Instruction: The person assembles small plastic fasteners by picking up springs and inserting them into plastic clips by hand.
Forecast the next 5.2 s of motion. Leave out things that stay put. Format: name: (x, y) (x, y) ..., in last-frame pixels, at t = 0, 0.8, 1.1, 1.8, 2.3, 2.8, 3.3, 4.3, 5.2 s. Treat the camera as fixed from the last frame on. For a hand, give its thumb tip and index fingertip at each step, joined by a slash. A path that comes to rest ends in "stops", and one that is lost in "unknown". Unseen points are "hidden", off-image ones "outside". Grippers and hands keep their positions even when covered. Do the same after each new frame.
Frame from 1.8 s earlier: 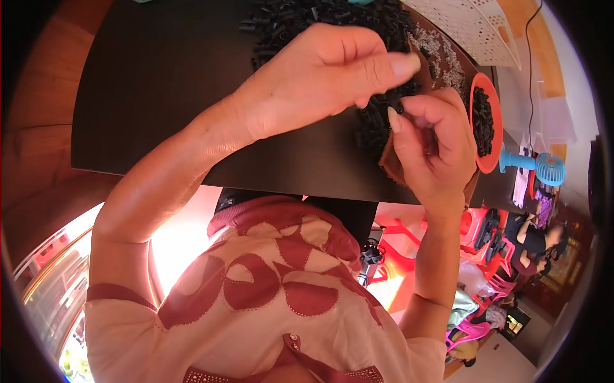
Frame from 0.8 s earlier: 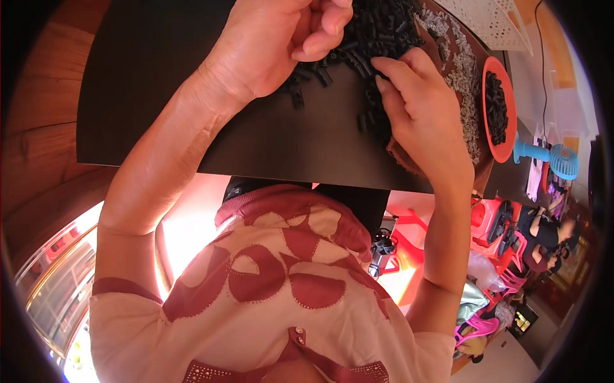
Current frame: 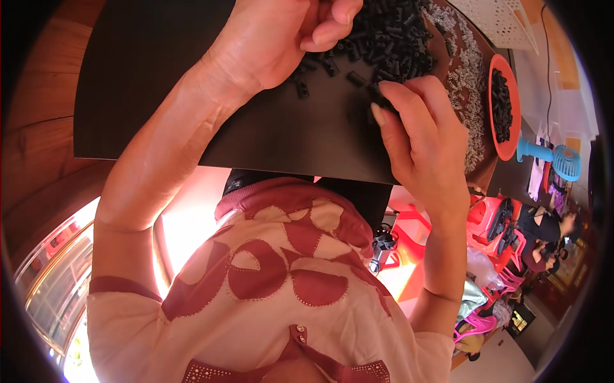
black plastic clip housing: hidden hidden hidden hidden (408, 64) (400, 51) (389, 15) hidden (381, 10)
small metal spring: hidden hidden (460, 116) (451, 105) (439, 91) (406, 52) (394, 15) hidden (386, 11)
black plastic plunger: hidden hidden hidden hidden hidden hidden hidden (363, 70) (419, 61)
left hand: outside outside/(366, 5) outside/(377, 3) outside/(362, 13) (400, 29)/(402, 72) (399, 20)/(404, 63) outside/(382, 34) outside outside/(374, 19)
right hand: (376, 112)/(387, 89) (475, 122)/(476, 113) (470, 125)/(471, 114) (466, 135)/(466, 127) (456, 97)/(448, 76) (427, 71)/(428, 47) (418, 54)/(418, 43) (373, 75)/(371, 61) (431, 60)/(430, 47)

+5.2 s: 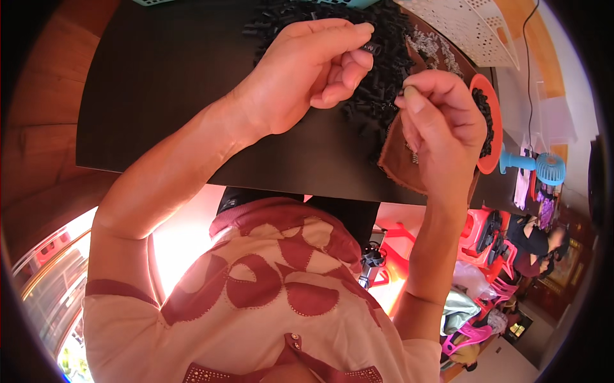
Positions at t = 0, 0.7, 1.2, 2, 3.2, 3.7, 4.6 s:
black plastic clip housing: (369, 48) (392, 84) (387, 93) (392, 114) (385, 136) (474, 128) hidden
black plastic plunger: (401, 93) (402, 92) (394, 98) (394, 121) (381, 141) (472, 130) hidden
left hand: (364, 24)/(363, 56) (387, 57)/(390, 86) (395, 59)/(379, 99) (399, 78)/(384, 114) (399, 97)/(380, 133) (352, 29)/(345, 104) outside/(324, 36)
right hand: (411, 92)/(411, 80) (418, 94)/(420, 91) (403, 106)/(411, 105) (388, 127)/(401, 124) (362, 138)/(394, 130) (466, 132)/(474, 123) (387, 82)/(380, 69)

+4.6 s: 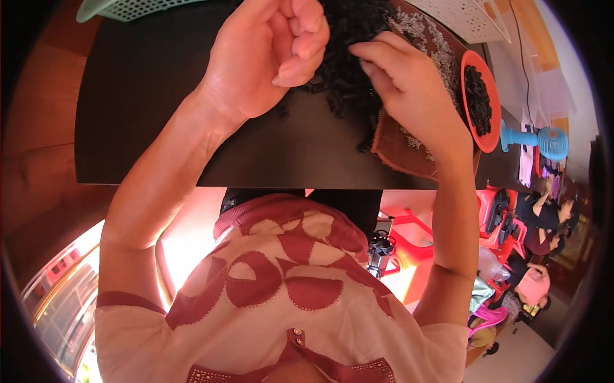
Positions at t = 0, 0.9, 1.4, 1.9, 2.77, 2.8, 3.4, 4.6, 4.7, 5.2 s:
black plastic clip housing: hidden hidden hidden (363, 102) (381, 77) (383, 78) (349, 21) (360, 43) (361, 42) hidden
small metal spring: hidden hidden hidden hidden hidden hidden (361, 99) (367, 38) (370, 37) hidden
left hand: outside/(291, 27) outside/(302, 20) outside/(305, 20) outside/(312, 21) (377, 57)/(381, 79) (378, 55)/(380, 79) (333, 5)/(347, 33) (348, 22)/(357, 63) (344, 19)/(357, 59) outside/(348, 36)
right hand: (370, 65)/(361, 53) (373, 90)/(365, 78) (362, 77)/(357, 65) (364, 108)/(364, 92) (382, 87)/(390, 63) (385, 85)/(391, 61) (382, 92)/(379, 89) (383, 42)/(374, 24) (379, 51)/(377, 35) (387, 54)/(379, 31)

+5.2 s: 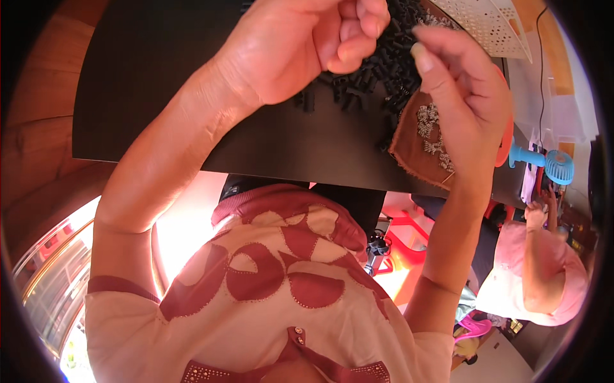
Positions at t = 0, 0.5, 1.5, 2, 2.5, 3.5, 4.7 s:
black plastic clip housing: hidden hidden (397, 46) (401, 61) (407, 77) (403, 82) (409, 110)
black plastic plunger: hidden (383, 74) (429, 70) (432, 80) (419, 88) (408, 87) (407, 122)
left hand: outside/(388, 31) outside (389, 14)/(381, 60) (395, 20)/(389, 70) (403, 38)/(405, 82) (414, 48)/(399, 93) (426, 59)/(400, 113)
right hand: (422, 56)/(417, 32) (390, 78)/(388, 69) (441, 68)/(433, 53) (441, 85)/(445, 80) (427, 95)/(440, 96) (413, 99)/(425, 95) (382, 125)/(407, 75)

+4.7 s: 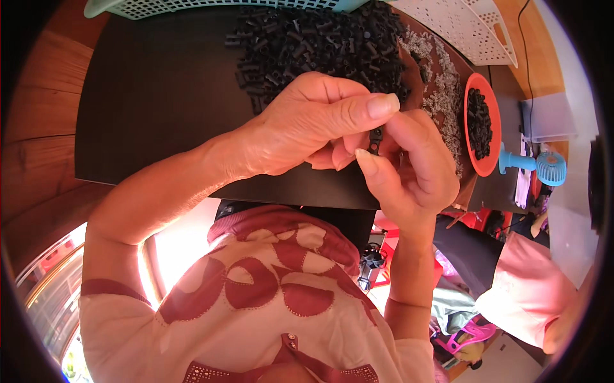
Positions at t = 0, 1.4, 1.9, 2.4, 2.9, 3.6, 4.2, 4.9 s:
left hand: (388, 88)/(369, 139) (303, 0)/(308, 67) outside/(288, 42) outside/(300, 41) outside/(304, 41) outside/(306, 35) outside/(306, 39) outside/(300, 42)
right hand: (353, 151)/(373, 104) (458, 114)/(459, 110) (382, 103)/(379, 94) (364, 95)/(361, 87) (360, 95)/(357, 85) (354, 96)/(354, 86) (382, 107)/(380, 98) (370, 103)/(371, 97)

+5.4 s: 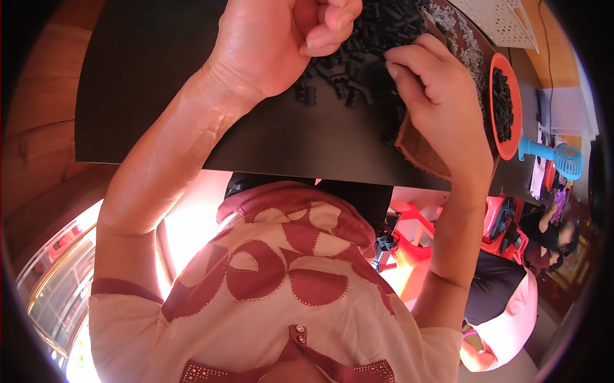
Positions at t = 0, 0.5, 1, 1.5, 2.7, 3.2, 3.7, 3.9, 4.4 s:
black plastic clip housing: hidden (383, 66) (383, 21) (388, 50) (381, 37) (377, 36) (379, 26) (388, 17) (400, 37)
small metal spring: hidden hidden hidden hidden hidden hidden (462, 17) (463, 40) (414, 41)
right hand: (398, 66)/(399, 62) (381, 65)/(390, 50) (387, 42)/(416, 26) (406, 71)/(421, 64) (478, 48)/(474, 43) (463, 17)/(460, 8) (469, 24)/(470, 23) (475, 43)/(470, 43) (428, 54)/(426, 50)

